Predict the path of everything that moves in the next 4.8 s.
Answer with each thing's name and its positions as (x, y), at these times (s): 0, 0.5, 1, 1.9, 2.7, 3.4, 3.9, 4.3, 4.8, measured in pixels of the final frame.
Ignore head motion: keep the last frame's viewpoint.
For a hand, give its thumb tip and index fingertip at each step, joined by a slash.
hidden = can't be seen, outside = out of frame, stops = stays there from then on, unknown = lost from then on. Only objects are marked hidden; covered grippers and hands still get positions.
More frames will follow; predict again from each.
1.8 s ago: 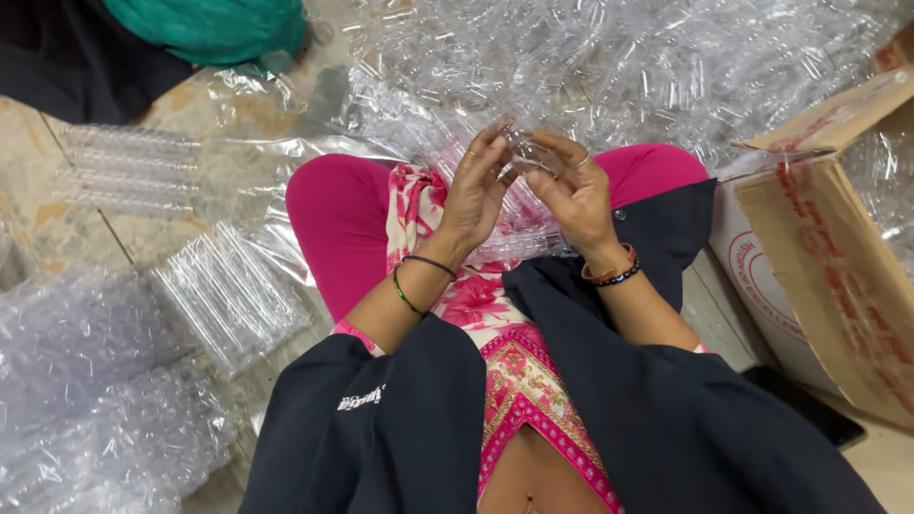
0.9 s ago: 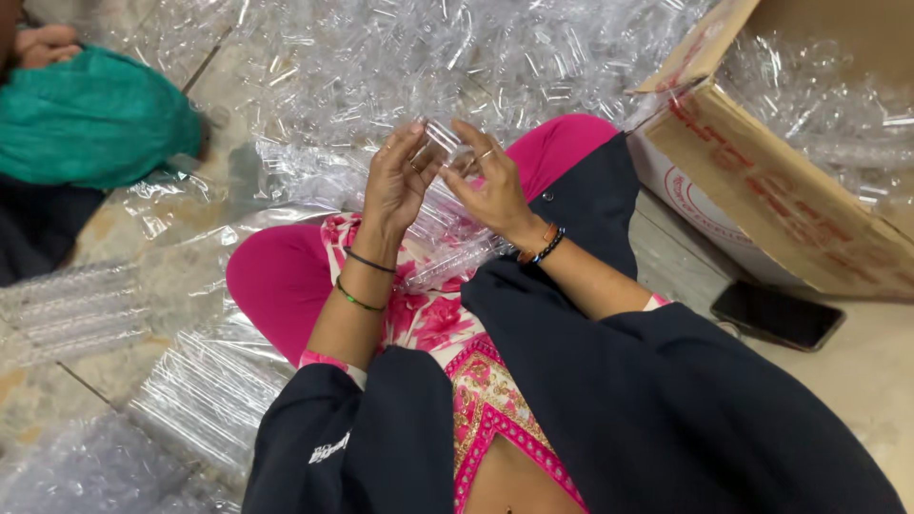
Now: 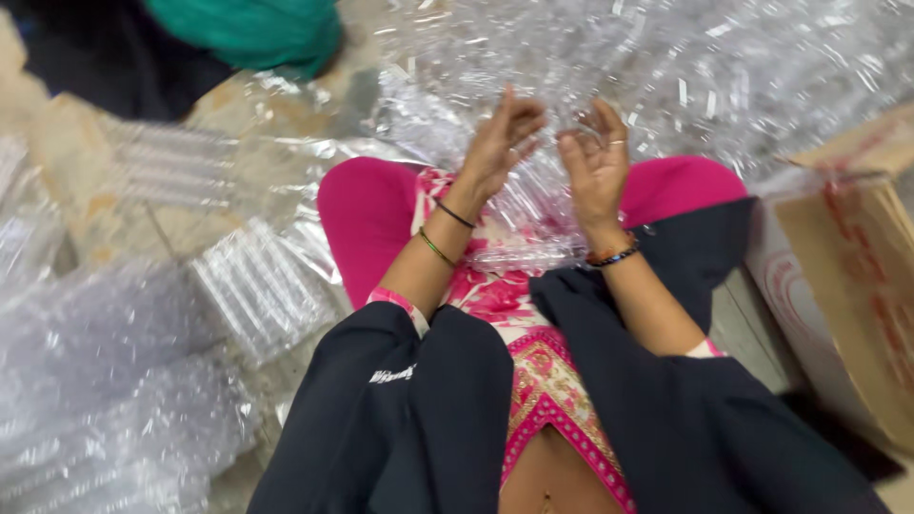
long stack of clear plastic tubes: (528, 254) (528, 254) (528, 254) (551, 248) (498, 210) (523, 154) (516, 147) (528, 132) (447, 134)
small clear plastic tube pieces: (574, 126) (578, 128) (509, 139) (625, 158) (560, 178) hidden hidden hidden hidden
left hand: (509, 100)/(537, 112) (463, 120)/(490, 106) (471, 138)/(469, 116) (525, 263)/(523, 229) (474, 233)/(462, 189) (464, 193)/(468, 172) (483, 200)/(458, 143) (495, 192)/(465, 136) (470, 174)/(449, 150)
right hand: (564, 146)/(596, 106) (591, 127)/(585, 111) (509, 156)/(521, 130) (613, 166)/(635, 136) (538, 195)/(555, 153) (561, 138)/(591, 97) (529, 163)/(606, 96) (498, 182)/(587, 99) outside

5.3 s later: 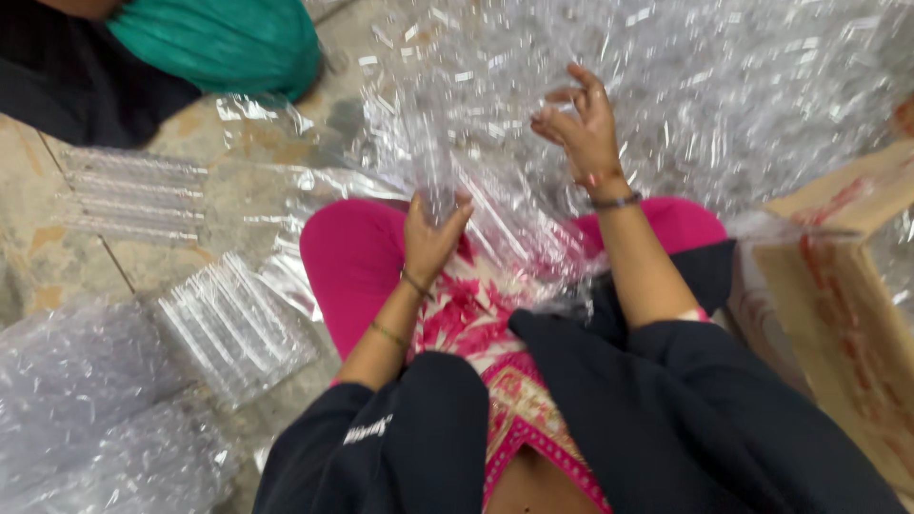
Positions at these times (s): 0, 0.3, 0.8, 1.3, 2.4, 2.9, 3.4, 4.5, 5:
clear plastic bag of tubes: (517, 236) (517, 236) (517, 236) (517, 236) (523, 236) (571, 280) (610, 273) (585, 313) (609, 297)
long stack of clear plastic tubes: (431, 150) (482, 148) (495, 143) (511, 151) (622, 276) (614, 251) (621, 237) hidden hidden
short clear plastic tube: (554, 114) (549, 217) (687, 147) hidden hidden hidden hidden hidden hidden
left hand: (469, 206)/(455, 191) (518, 212)/(504, 184) (504, 216)/(486, 193) (531, 200)/(511, 154) (568, 221)/(570, 209) (701, 387)/(732, 385) (699, 378)/(729, 372) (509, 364)/(524, 368) (596, 193)/(601, 174)
right hand: (545, 111)/(570, 67) (541, 237)/(565, 189) (650, 185)/(664, 166) (589, 216)/(600, 159) (666, 340)/(674, 300) (652, 299)/(634, 289) (645, 283)/(671, 254) (650, 243)/(692, 229) (690, 237)/(647, 225)

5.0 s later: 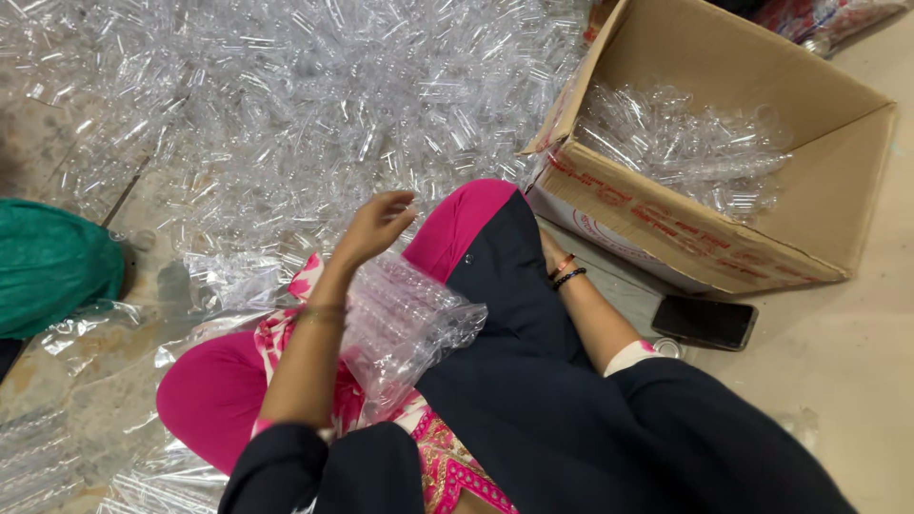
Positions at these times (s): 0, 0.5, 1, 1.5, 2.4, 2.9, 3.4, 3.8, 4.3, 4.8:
left hand: (415, 215)/(414, 198) (435, 207)/(430, 212) (357, 236)/(354, 227) (290, 307)/(280, 315) (338, 310)/(312, 301) (349, 291)/(329, 294) (333, 292)/(328, 293) (323, 286)/(318, 291) (334, 302)/(324, 308) (334, 305)/(332, 303)
right hand: (521, 202)/(490, 213) (519, 197)/(490, 205) (515, 187)/(489, 193) (522, 188)/(503, 192) (488, 199)/(508, 171) (488, 200)/(509, 171) (494, 204)/(514, 176) stops

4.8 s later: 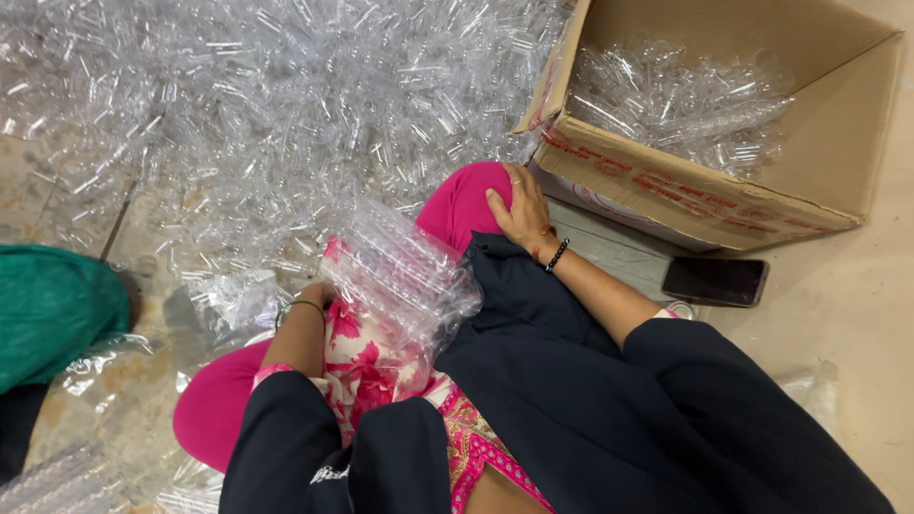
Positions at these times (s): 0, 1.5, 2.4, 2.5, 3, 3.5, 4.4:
left hand: (342, 306)/(339, 305) (352, 310)/(345, 307) (354, 314)/(346, 310) (356, 313)/(348, 309) (380, 289)/(370, 285) (388, 289)/(377, 285) (398, 261)/(385, 259)
right hand: (490, 192)/(506, 162) (490, 195)/(506, 166) (510, 170)/(509, 166) (519, 170)/(505, 175) (493, 177)/(475, 175) (488, 177)/(472, 177) (478, 170)/(464, 172)

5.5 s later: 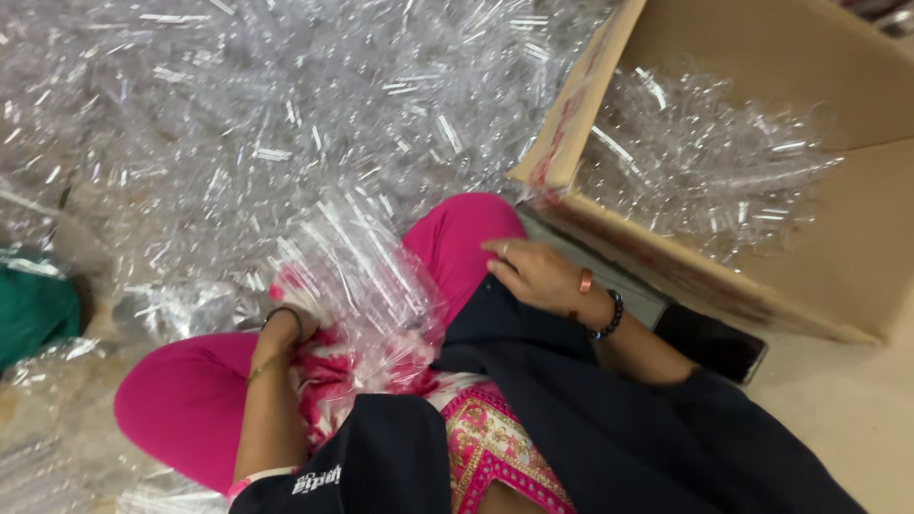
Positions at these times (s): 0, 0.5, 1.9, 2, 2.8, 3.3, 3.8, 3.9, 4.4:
clear plastic bag of tubes: (360, 283) (367, 268) (354, 349) stops
short clear plastic tube: hidden hidden (601, 272) (711, 182) hidden hidden hidden hidden hidden
small bunch of clear plastic tubes: hidden hidden hidden hidden hidden (339, 282) (341, 305) (343, 306) (359, 341)
left hand: (319, 314)/(300, 304) (408, 381)/(383, 328) (283, 306)/(277, 284) (274, 319)/(251, 297) (359, 267)/(356, 253) (315, 274)/(334, 248) (319, 308)/(330, 278) (319, 309)/(331, 280) (280, 320)/(277, 284)
right hand: (492, 267)/(488, 243) (394, 143)/(398, 112) (554, 257)/(603, 246) (651, 207)/(739, 186) (349, 92)/(316, 39) (357, 288)/(343, 269) (361, 314)/(353, 293) (362, 319)/(355, 299) (360, 349)/(348, 308)

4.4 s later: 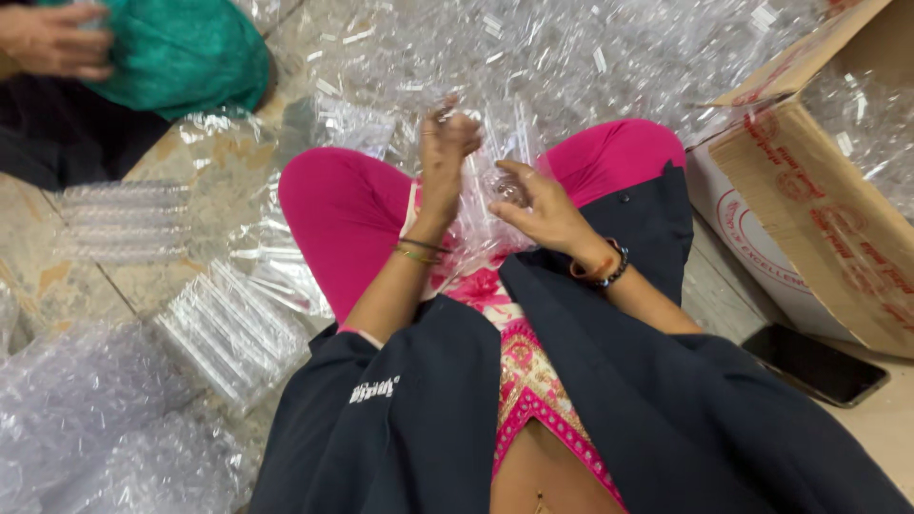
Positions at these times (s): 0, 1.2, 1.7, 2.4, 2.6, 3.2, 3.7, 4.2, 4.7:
small bunch of clear plastic tubes: (506, 186) (498, 152) (505, 128) (501, 167) (496, 168) (465, 148) (456, 122) (448, 97) (441, 101)
left hand: (461, 126)/(463, 105) (483, 133)/(504, 128) (463, 166)/(451, 119) (484, 150)/(508, 144) (475, 147)/(494, 147) (454, 162)/(441, 132) (518, 167)/(533, 129) (437, 79)/(466, 80) (434, 75)/(446, 69)
right hand: (504, 191)/(512, 150) (486, 174)/(487, 141) (504, 133)/(509, 105) (519, 155)/(493, 148) (483, 177)/(479, 157) (468, 166)/(477, 133) (504, 188)/(497, 148) outside (498, 1)/outside

